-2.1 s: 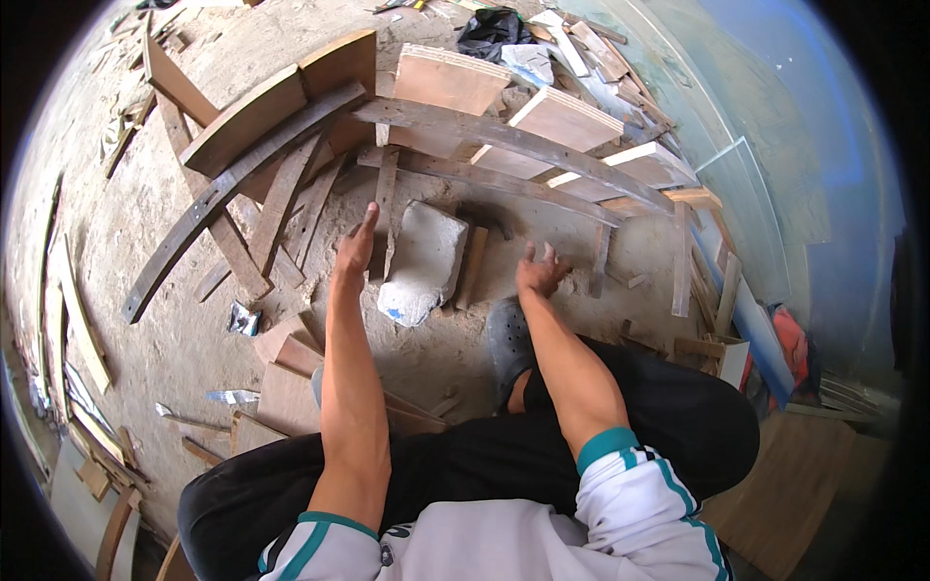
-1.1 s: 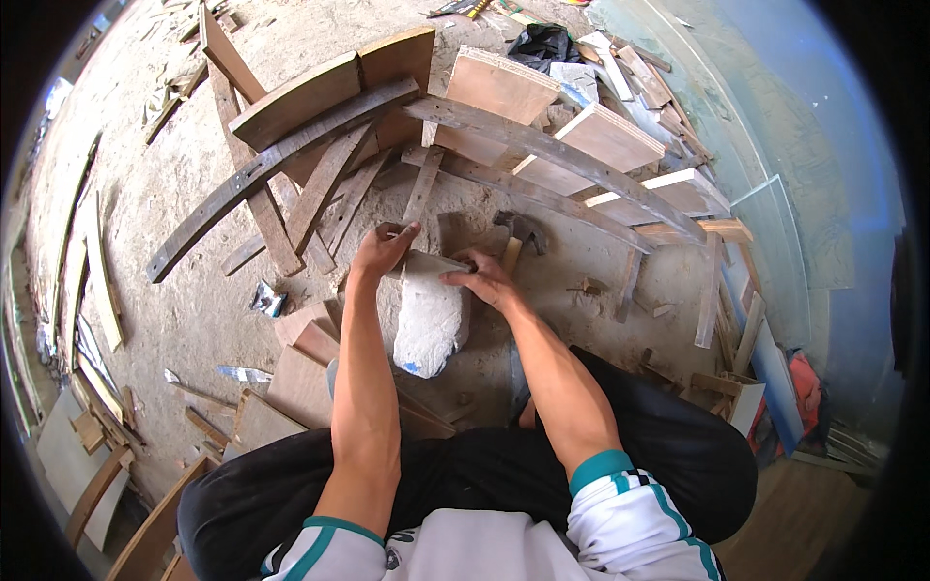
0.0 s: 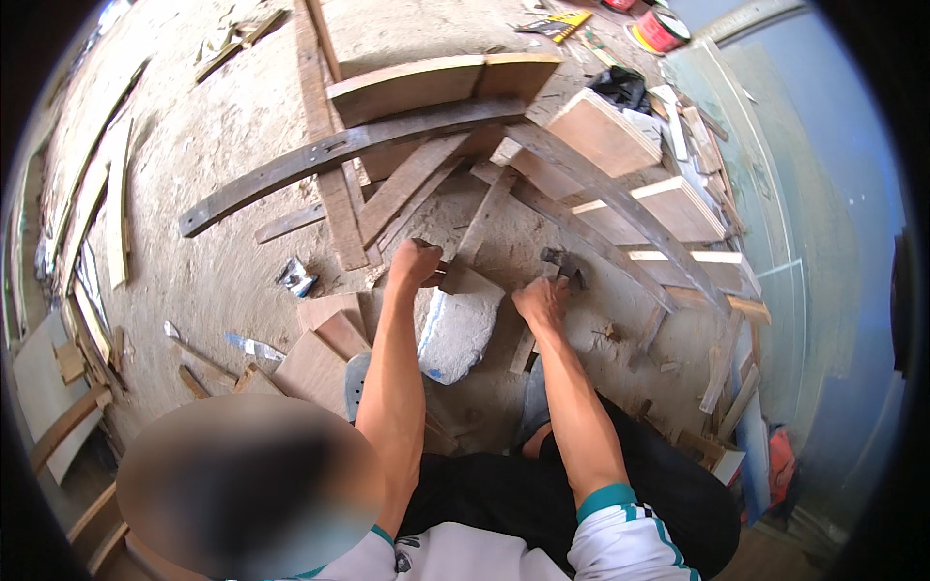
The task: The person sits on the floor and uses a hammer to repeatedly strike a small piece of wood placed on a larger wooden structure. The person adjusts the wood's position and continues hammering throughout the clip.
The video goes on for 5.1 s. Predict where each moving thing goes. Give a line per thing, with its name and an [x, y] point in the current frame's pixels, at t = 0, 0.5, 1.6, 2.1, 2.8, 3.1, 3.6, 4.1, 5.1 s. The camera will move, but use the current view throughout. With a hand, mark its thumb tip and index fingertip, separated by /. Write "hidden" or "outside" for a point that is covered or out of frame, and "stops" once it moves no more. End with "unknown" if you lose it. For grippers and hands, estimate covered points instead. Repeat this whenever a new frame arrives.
white concrete block: [459, 327] [459, 327] [459, 327] [459, 327] [498, 270] [494, 244] [506, 232] stops
left hand: [437, 250]/[440, 258] [452, 251]/[446, 264] [458, 254]/[455, 258] [470, 248]/[453, 258] [493, 243]/[465, 243] [489, 241]/[455, 239] [494, 241]/[462, 245] [502, 225]/[473, 239] [470, 213]/[480, 229]
right hand: [520, 291]/[535, 290] [469, 240]/[471, 229] [603, 279]/[605, 273] [467, 293]/[482, 267] [513, 247]/[521, 259] [524, 235]/[516, 263] [526, 237]/[547, 256] [495, 260]/[541, 220] [540, 216]/[557, 206]

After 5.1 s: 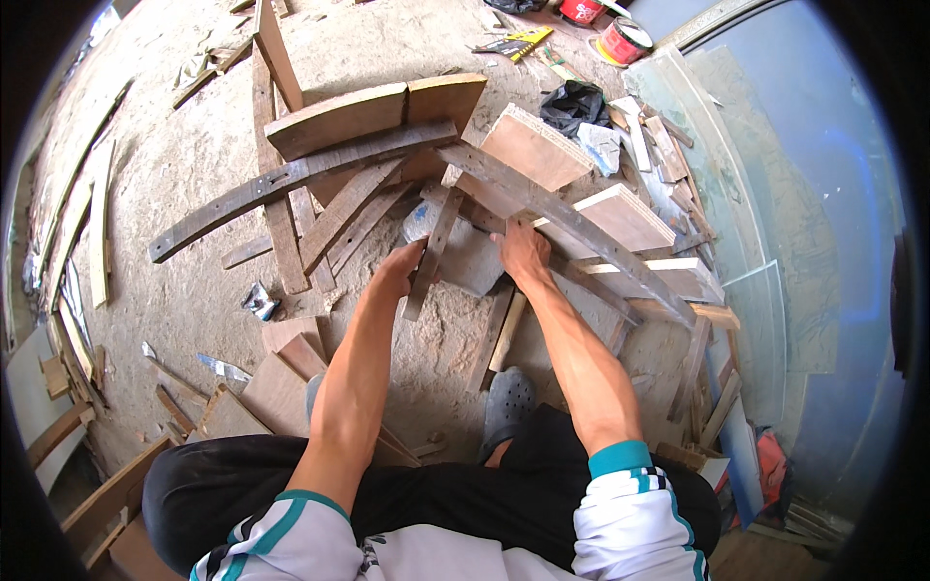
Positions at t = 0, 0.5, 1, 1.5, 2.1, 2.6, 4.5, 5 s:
claw hammer with wooden handle: [513, 315] [513, 315] [513, 315] [513, 315] [513, 315] [514, 313] [497, 237] [497, 221]
large curved wooden frame with plywood panels: [494, 171] [491, 176] [494, 172] [495, 174] [510, 182] [505, 178] stops
left hand: [426, 236]/[436, 252] [430, 242]/[440, 253] [432, 234]/[444, 247] [426, 232]/[413, 240] [429, 246]/[422, 276] [431, 247]/[431, 274] [431, 244]/[424, 269] [427, 244]/[421, 272]
right hand: [493, 236]/[511, 226] [495, 239]/[513, 230] [496, 240]/[512, 227] [499, 241]/[517, 221] [443, 235]/[452, 248] [509, 282]/[530, 293] [492, 243]/[512, 245] [493, 228]/[503, 228]

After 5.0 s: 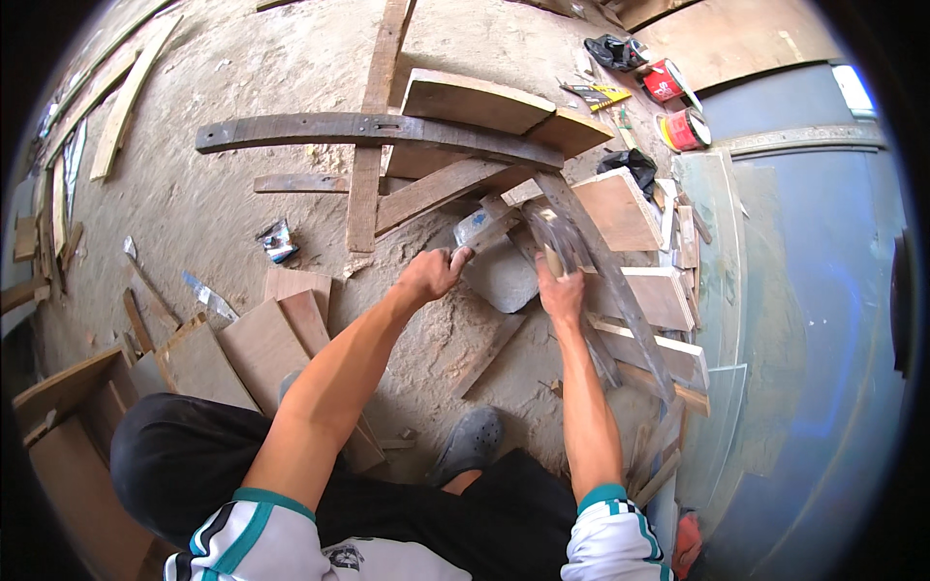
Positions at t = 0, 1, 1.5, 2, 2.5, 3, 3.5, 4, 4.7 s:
claw hammer with wooden handle: [552, 254] [561, 251] [549, 255] [564, 248] [555, 254] [535, 312] [530, 317] [524, 319] [490, 337]
short wooden slat with nails: [474, 244] [474, 244] [473, 247] [476, 246] [477, 244] [475, 251] [492, 275] [426, 284] [402, 299]
left hand: [469, 248]/[447, 270] [468, 249]/[450, 268] [468, 250]/[450, 270] [469, 249]/[453, 270] [473, 250]/[451, 272] [479, 251]/[450, 281] [490, 275]/[464, 304] [430, 302]/[404, 289] [397, 316]/[383, 290]
right hand: [538, 257]/[545, 260] [551, 255]/[561, 256] [538, 265]/[548, 270] [549, 255]/[556, 258] [540, 262]/[549, 258] [517, 318]/[525, 338] [505, 316]/[507, 331] [503, 314]/[500, 322] [466, 336]/[467, 352]

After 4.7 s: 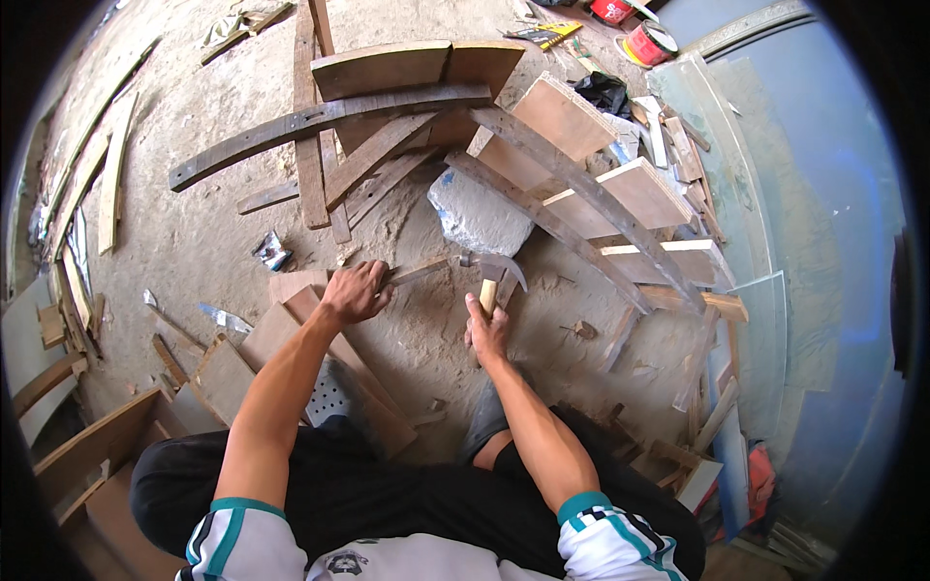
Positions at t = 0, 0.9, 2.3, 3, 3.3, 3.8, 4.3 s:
claw hammer with wooden handle: [490, 290] [532, 285] [500, 278] [509, 290] [492, 297] [532, 279] [464, 297]
short wooden slat with nails: [397, 276] [419, 264] [419, 283] [403, 276] [424, 281] [405, 263] [371, 271]
left hand: [395, 293]/[378, 273] [420, 268]/[412, 260] [418, 284]/[415, 275] [408, 280]/[402, 275] [420, 281]/[413, 274] [410, 277]/[389, 257] [373, 285]/[359, 261]
right hand: [468, 296]/[474, 312] [505, 284]/[506, 298] [499, 296]/[507, 300] [506, 308]/[514, 305] [498, 314]/[503, 316] [514, 296]/[521, 302] [450, 308]/[462, 312]

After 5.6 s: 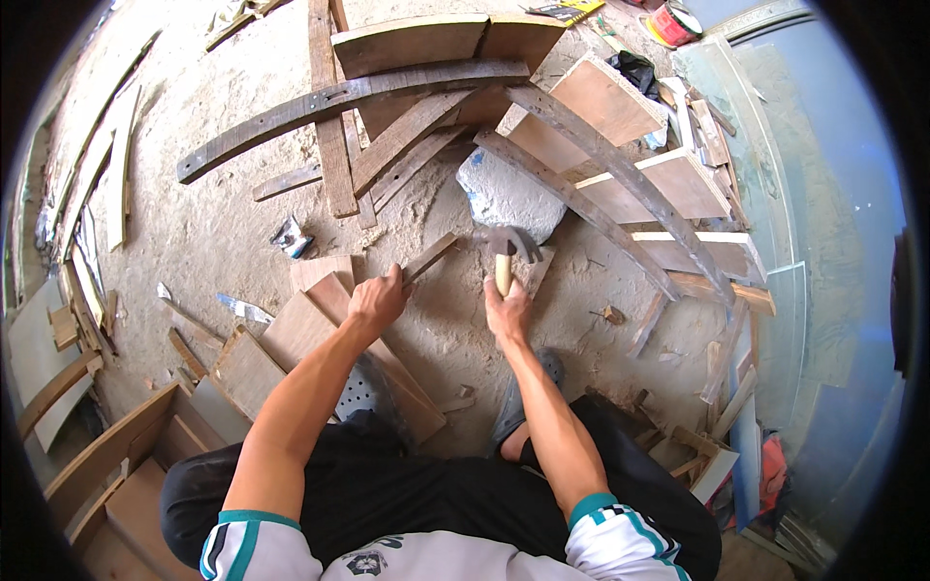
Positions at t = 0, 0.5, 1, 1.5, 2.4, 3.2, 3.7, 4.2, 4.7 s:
claw hammer with wooden handle: [503, 269] [502, 262] [501, 269] [505, 258] [525, 254] [517, 237] [502, 260] [470, 262] [494, 242]
short wooden slat with nails: [411, 272] [411, 271] [402, 270] [396, 264] stops
left hand: [412, 287]/[392, 279] [414, 288]/[392, 285] [411, 287]/[381, 287] [390, 284]/[372, 285] [385, 285]/[369, 282] [379, 282]/[367, 280] stops
right hand: [488, 276]/[496, 286] [482, 272]/[487, 279] [481, 278]/[484, 292] [481, 269]/[481, 283] [492, 260]/[488, 269] [486, 251]/[486, 264] [475, 268]/[479, 278] [467, 273]/[474, 284] [479, 256]/[483, 267]

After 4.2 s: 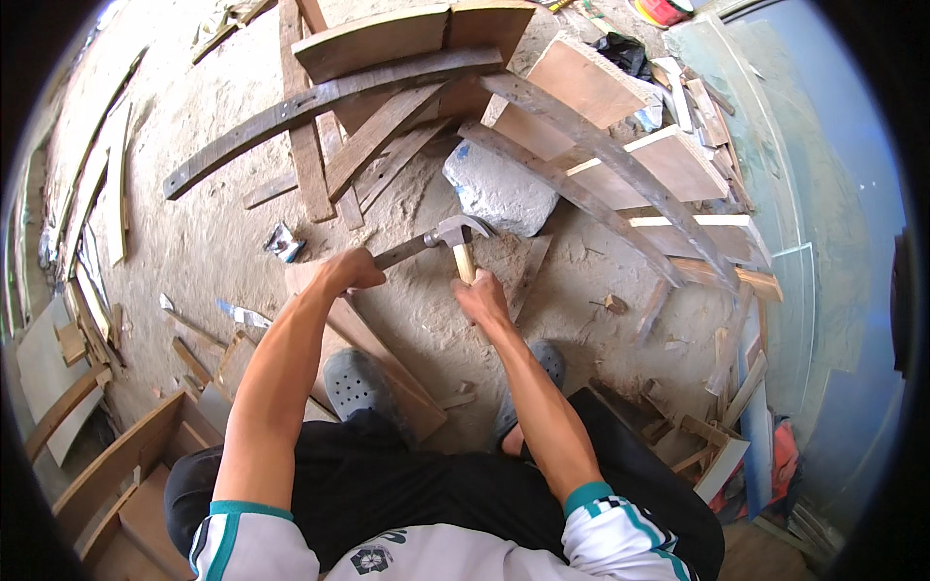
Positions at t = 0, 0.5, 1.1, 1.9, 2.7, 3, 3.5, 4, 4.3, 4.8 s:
claw hammer with wooden handle: [464, 257] [485, 236] [464, 256] [495, 251] [472, 247] [474, 250] [481, 254] stops
short wooden slat with nails: [388, 259] [384, 259] [389, 256] [399, 256] [412, 271] [418, 279] [415, 284] [399, 261] [401, 262] [389, 266]
left hand: [375, 279]/[365, 278] [370, 280]/[362, 278] [373, 274]/[364, 278] [399, 275]/[381, 263] [432, 281]/[403, 287] [441, 293]/[423, 313] [427, 317]/[415, 318] [414, 276]/[399, 287] [407, 270]/[392, 287] [400, 285]/[374, 276]
right hand: [461, 269]/[469, 279] [470, 251]/[476, 263] [455, 278]/[468, 278] [488, 272]/[497, 277] [472, 274]/[468, 278] [474, 276]/[470, 276] [486, 281]/[480, 276] [485, 278]/[487, 278] [484, 278]/[483, 280] [471, 269]/[480, 275]

